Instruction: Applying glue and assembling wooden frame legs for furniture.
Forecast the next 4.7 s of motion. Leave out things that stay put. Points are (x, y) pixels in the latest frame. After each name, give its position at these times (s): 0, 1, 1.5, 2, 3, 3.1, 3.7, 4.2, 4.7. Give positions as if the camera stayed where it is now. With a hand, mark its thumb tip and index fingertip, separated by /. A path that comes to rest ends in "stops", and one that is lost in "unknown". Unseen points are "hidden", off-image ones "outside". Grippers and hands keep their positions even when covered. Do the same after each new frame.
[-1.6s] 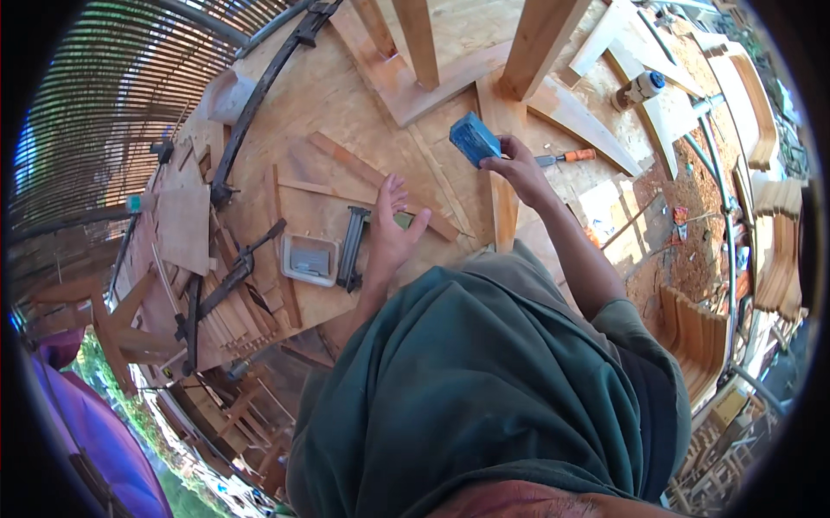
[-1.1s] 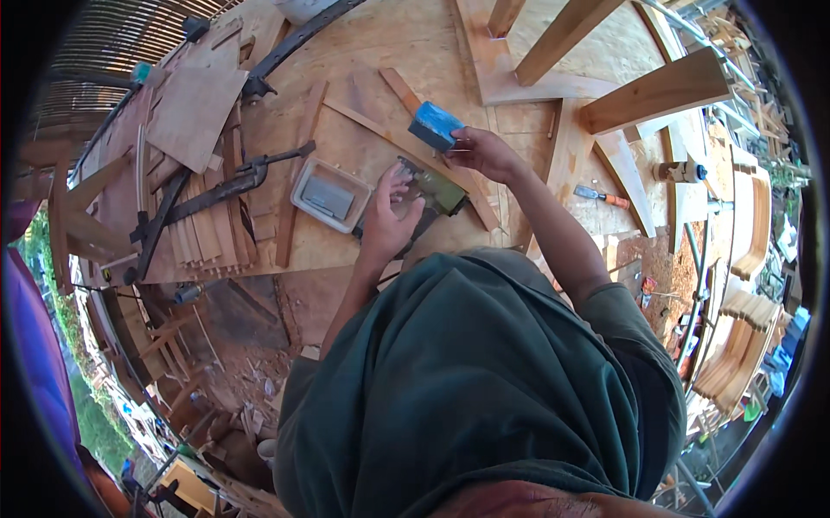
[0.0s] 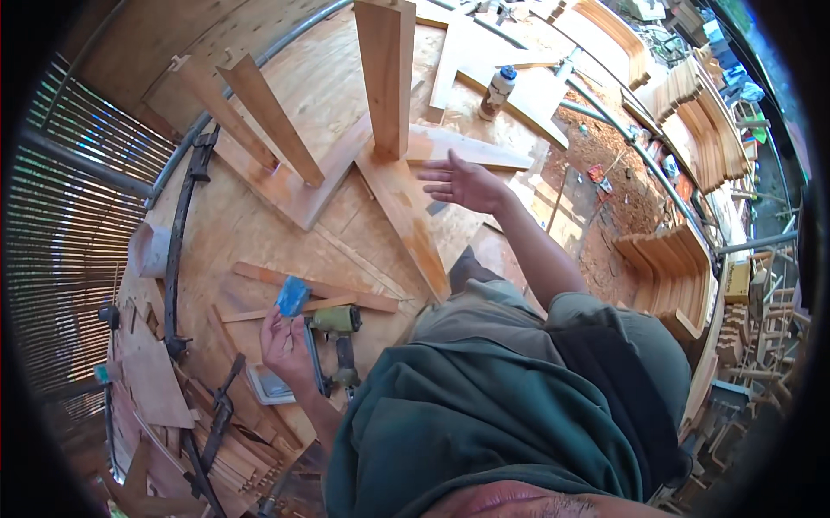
glue bottle with blue cap: (498, 92) (516, 48) outside outside outside outside outside stops
left hand: (298, 319)/(293, 322) (403, 246)/(358, 243) (355, 242)/(321, 246) (288, 272)/(268, 283) (294, 266)/(271, 273) stops
right hand: (451, 153)/(424, 168) (534, 47)/(505, 39) outside outside outside outside outside stops

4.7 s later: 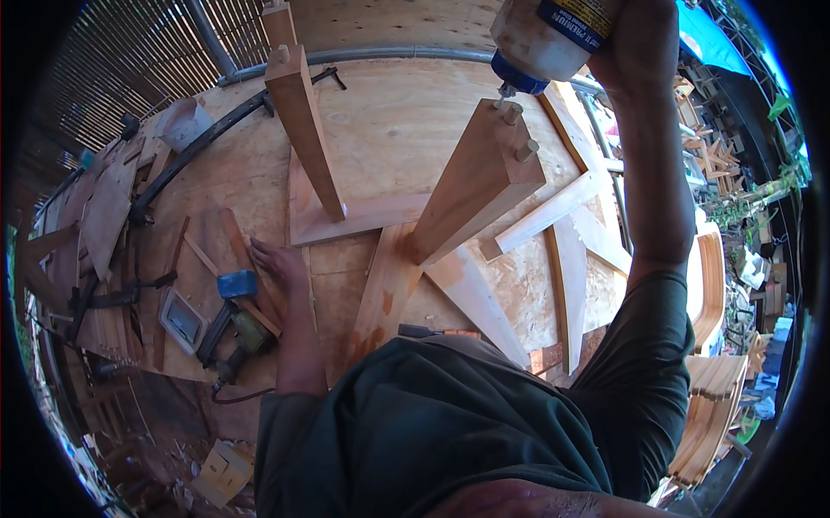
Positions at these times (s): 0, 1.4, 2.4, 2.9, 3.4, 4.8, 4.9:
glue bottle with blue cap: (571, 18) (547, 27) (557, 39) (573, 45) (612, 49) (631, 47) (626, 42)
right hand: outside outside outside outside outside (685, 7)/outside (681, 3)/outside

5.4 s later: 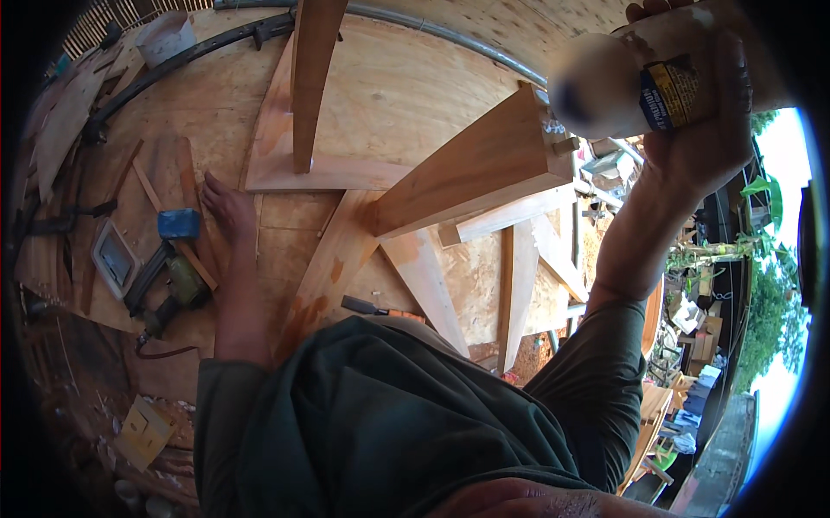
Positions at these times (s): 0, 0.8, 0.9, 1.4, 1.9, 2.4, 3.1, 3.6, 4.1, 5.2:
glue bottle with blue cap: (672, 75) (652, 56) (634, 50) (676, 75) (657, 80) (651, 70) (664, 93) (667, 109) (678, 130) (684, 141)
right hand: (736, 67)/outside outside outside unknown

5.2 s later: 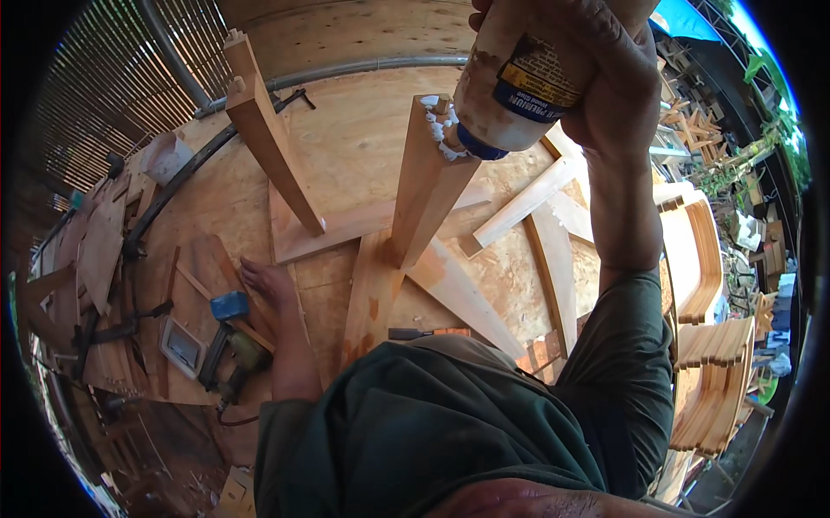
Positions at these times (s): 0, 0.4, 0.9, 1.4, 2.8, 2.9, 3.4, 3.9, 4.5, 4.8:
glue bottle with blue cap: (542, 58) (535, 57) (535, 53) (532, 51) (507, 21) (515, 14) (571, 3) (596, 191) (525, 271) (455, 292)
left hand: (262, 266)/(240, 257) (263, 267)/(240, 258) (263, 265)/(240, 257) (262, 266)/(240, 257) (262, 268)/(241, 258) (266, 267)/(243, 258) (265, 266)/(242, 255) (256, 261)/(235, 252) (243, 269)/(218, 267) (313, 315)/(296, 288)
right hand: outside outside outside outside outside outside outside (631, 196)/(596, 165) (550, 270)/(527, 258) (472, 272)/(441, 279)

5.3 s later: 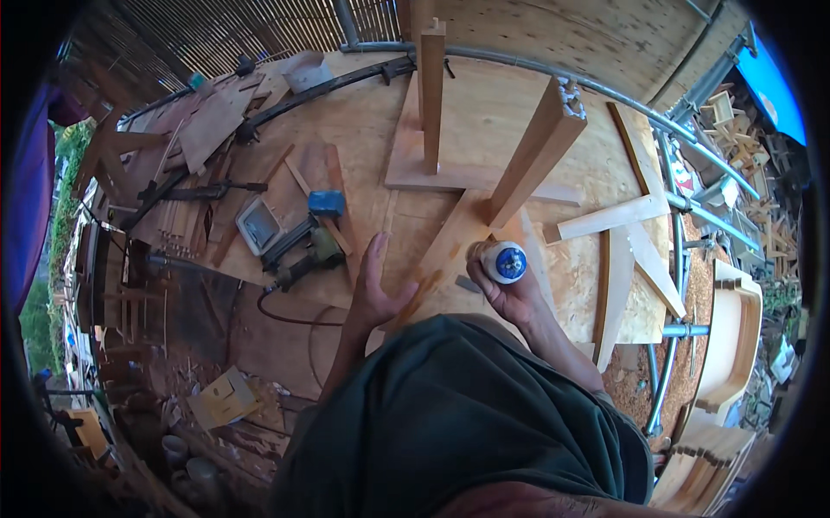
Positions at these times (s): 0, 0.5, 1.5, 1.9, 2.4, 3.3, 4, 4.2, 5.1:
glue bottle with blue cap: (501, 260) (484, 270) outside outside outside outside outside outside outside
left hand: (414, 284)/(379, 235) (444, 303)/(438, 213) (388, 208)/(369, 196) stops
right hand: (504, 240)/(482, 245) (500, 244)/(475, 247) outside outside outside outside outside outside outside

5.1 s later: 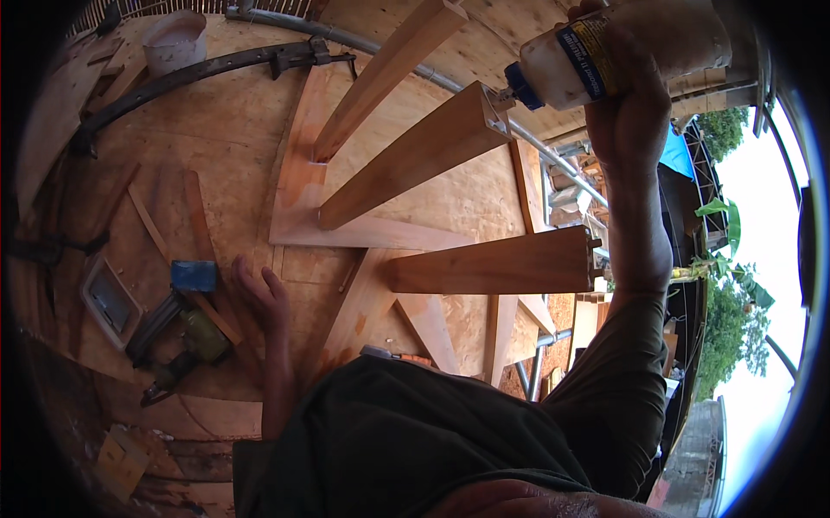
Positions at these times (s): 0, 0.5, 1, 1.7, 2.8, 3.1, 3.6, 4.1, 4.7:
glue bottle with blue cap: (610, 54) (608, 41) outside outside outside outside outside outside outside
right hand: (627, 41)/(602, 9) (628, 20)/outside outside outside outside outside outside outside outside

